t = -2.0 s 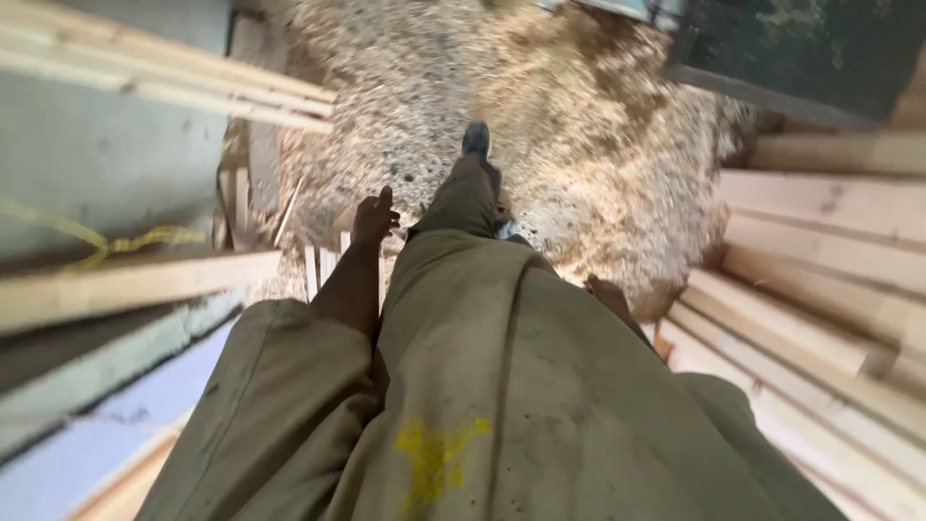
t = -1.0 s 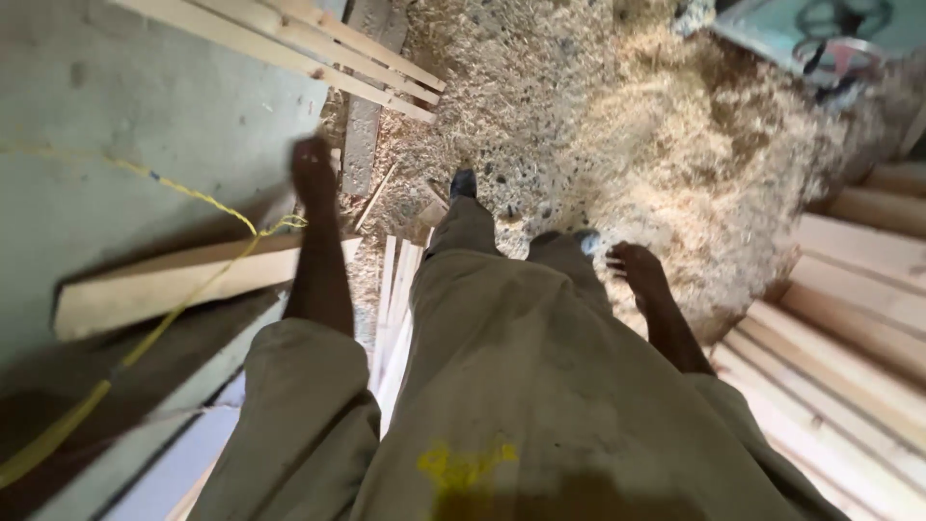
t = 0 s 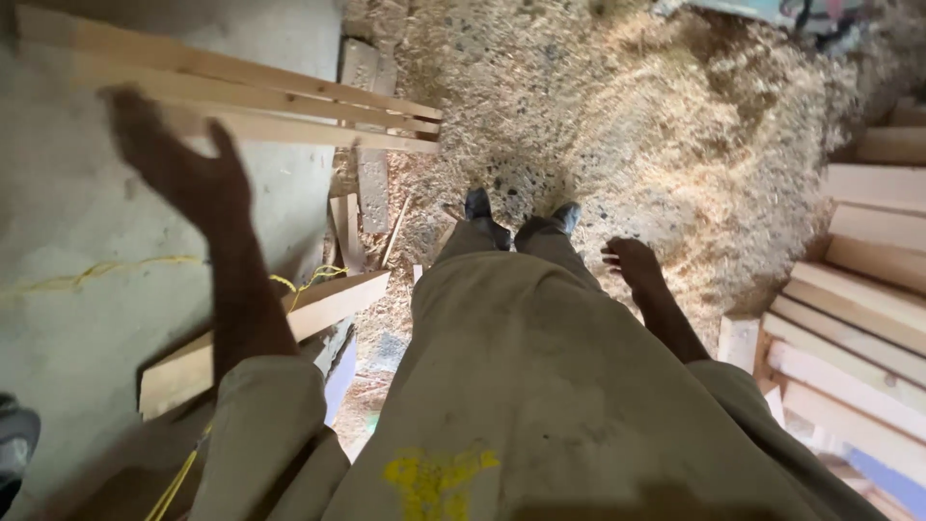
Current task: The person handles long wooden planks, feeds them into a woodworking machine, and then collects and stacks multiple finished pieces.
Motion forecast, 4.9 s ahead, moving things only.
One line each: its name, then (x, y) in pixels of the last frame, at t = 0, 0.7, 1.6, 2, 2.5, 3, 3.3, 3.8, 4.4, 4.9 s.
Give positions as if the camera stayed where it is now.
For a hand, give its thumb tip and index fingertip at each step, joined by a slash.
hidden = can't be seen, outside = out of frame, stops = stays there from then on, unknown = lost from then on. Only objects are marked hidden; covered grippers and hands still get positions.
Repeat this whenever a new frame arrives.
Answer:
long pale wooden plank: (260, 127) (431, 108) (510, 187) (509, 205) (714, 314) (774, 305) (778, 306) (779, 272) (772, 236) (771, 234)
left hand: (207, 121)/(130, 95) (430, 121)/(406, 79) (462, 186)/(460, 183) (463, 239)/(464, 250) (590, 208)/(601, 218) (818, 250)/(797, 243) (853, 249)/(832, 234) (856, 185)/(850, 161) (821, 195)/(801, 201) (837, 216)/(805, 226)
right hand: (614, 239)/(608, 244) (515, 141)/(525, 115) (582, 248)/(578, 207) (585, 278)/(581, 240) outside outside/(809, 511) (772, 489)/(759, 481) (768, 409)/(773, 409) (806, 338)/(779, 312) (805, 326)/(773, 310)

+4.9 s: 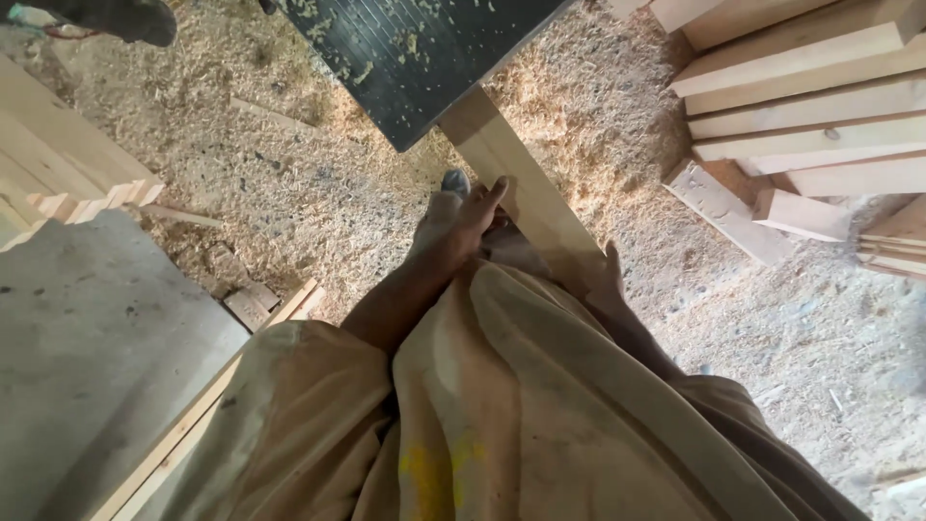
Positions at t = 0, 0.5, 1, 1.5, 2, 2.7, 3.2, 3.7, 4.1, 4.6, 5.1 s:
long pale wooden plank: (524, 185) (520, 184) (519, 179) (513, 174) (507, 165) (488, 148) (489, 141) (495, 137) (497, 130) (492, 125) hidden
left hand: (505, 179)/(506, 193) (498, 172)/(493, 171) (489, 159)/(484, 167) (471, 139)/(472, 150) (444, 124)/(439, 105) (496, 165)/(499, 164) (486, 149)/(494, 156) (482, 145)/(478, 134) (486, 146)/(478, 140) (487, 150)/(479, 145) (481, 145)/(472, 140)
right hand: (603, 246)/(580, 244) (598, 253)/(578, 250) (587, 232)/(563, 232) (564, 210)/(541, 219) (542, 205)/(531, 218) (518, 179)/(505, 187) (504, 158)/(496, 174) (493, 142)/(490, 161) (492, 138)/(494, 153) (477, 126)/(463, 130) (469, 115)/(467, 105)

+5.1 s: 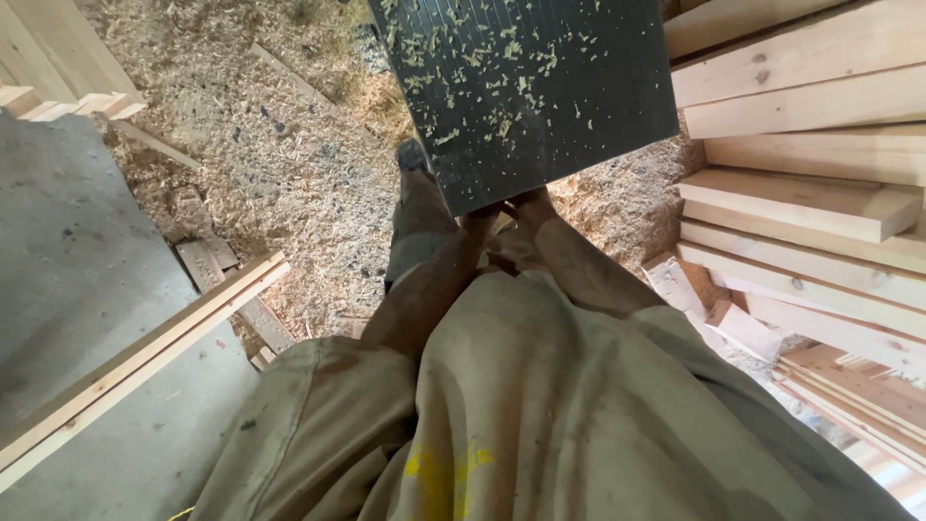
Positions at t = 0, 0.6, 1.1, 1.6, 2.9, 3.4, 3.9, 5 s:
long pale wooden plank: (142, 352) (142, 352) (142, 352) (142, 352) (142, 352) (142, 352) (159, 292) (362, 310)
left hand: (510, 202)/(501, 192) (485, 201)/(478, 194) (397, 176)/(397, 179) (333, 245)/(337, 253) (85, 420)/(92, 418) unknown
right hand: (512, 177)/(512, 164) (514, 193)/(511, 182) (496, 169)/(491, 163) (480, 207)/(481, 221) (314, 295)/(329, 292) (287, 323)/(303, 321) (110, 376)/(139, 343) (198, 514)/(164, 485)

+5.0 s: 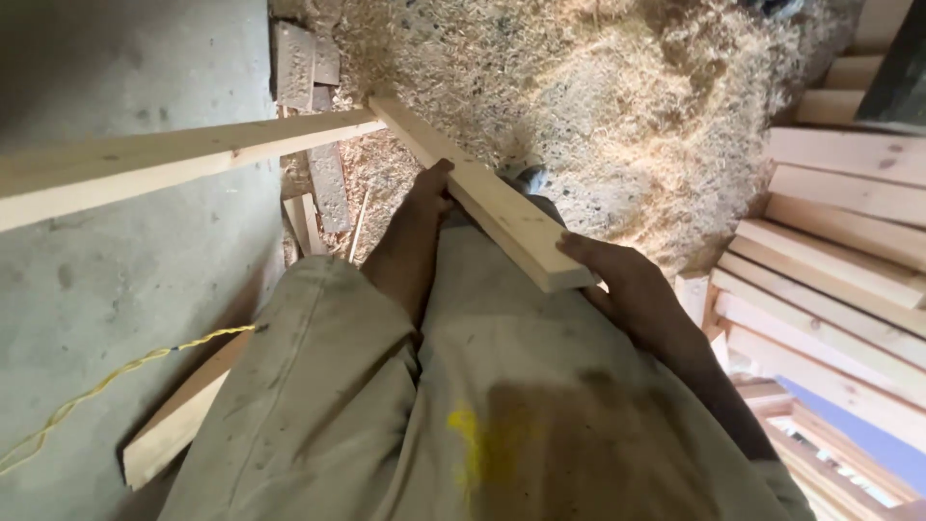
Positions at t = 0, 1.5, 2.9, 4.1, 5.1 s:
long pale wooden plank: (485, 200) (667, 282) (694, 214) (717, 186) (738, 167)
left hand: (451, 156)/(455, 161) (771, 235)/(749, 230) (753, 219)/(733, 220) (769, 243)/(748, 249) (784, 203)/(753, 205)
right hand: (579, 290)/(564, 242) (701, 461)/(689, 463) (755, 319)/(733, 309) (783, 285)/(757, 269) (805, 248)/(765, 232)

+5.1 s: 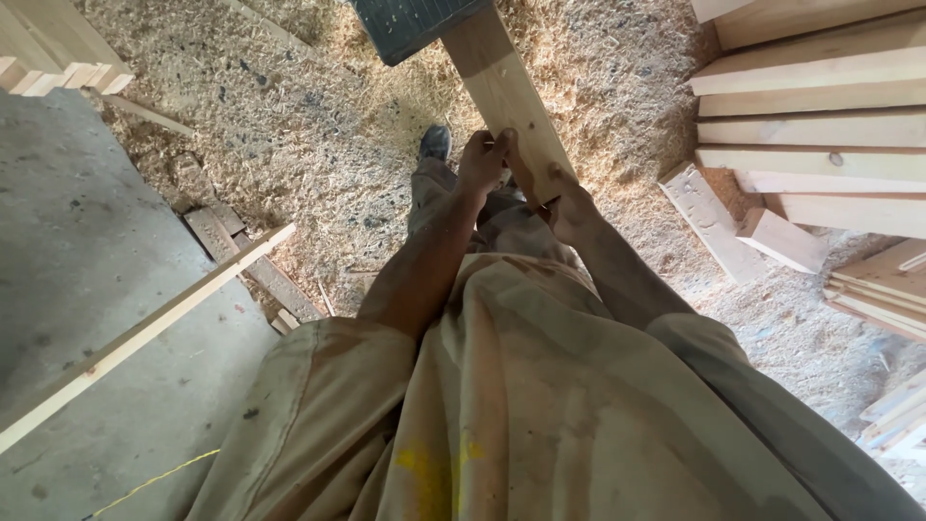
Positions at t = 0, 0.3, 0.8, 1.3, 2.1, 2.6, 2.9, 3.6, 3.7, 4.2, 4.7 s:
long pale wooden plank: (503, 98) (502, 94) (496, 81) (491, 75) (487, 62) (490, 63) (490, 64) (501, 65) outside stops
left hand: (508, 131)/(503, 144) (510, 133)/(507, 145) (518, 133)/(516, 154) (509, 111)/(502, 129) (502, 81)/(490, 80) (493, 67)/(473, 88) (494, 73)/(480, 73) (484, 90)/(478, 96) (456, 108)/(451, 118) (270, 248)/(280, 257) (170, 210)/(188, 218)
right hand: (556, 166)/(532, 164) (546, 153)/(532, 158) (535, 133)/(523, 143) (530, 129)/(530, 151) (514, 93)/(511, 120) (510, 82)/(508, 108) (510, 82)/(508, 108) (523, 87)/(519, 103) (532, 79)/(526, 101) (454, 137)/(477, 157) (153, 69)/(175, 76)

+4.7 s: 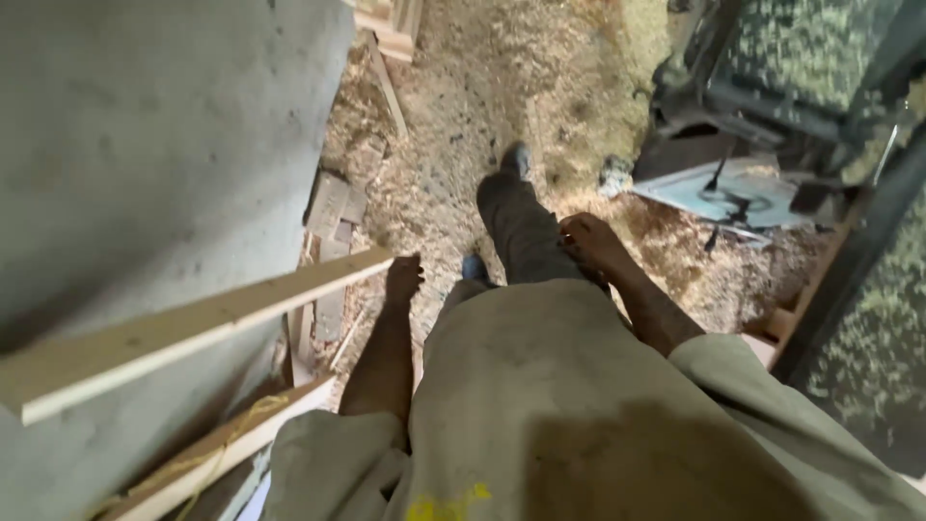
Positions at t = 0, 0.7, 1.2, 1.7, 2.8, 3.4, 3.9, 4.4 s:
left hand: (420, 249)/(419, 260) outside outside outside outside outside outside outside
right hand: (569, 221)/(564, 226) outside outside outside outside outside outside outside

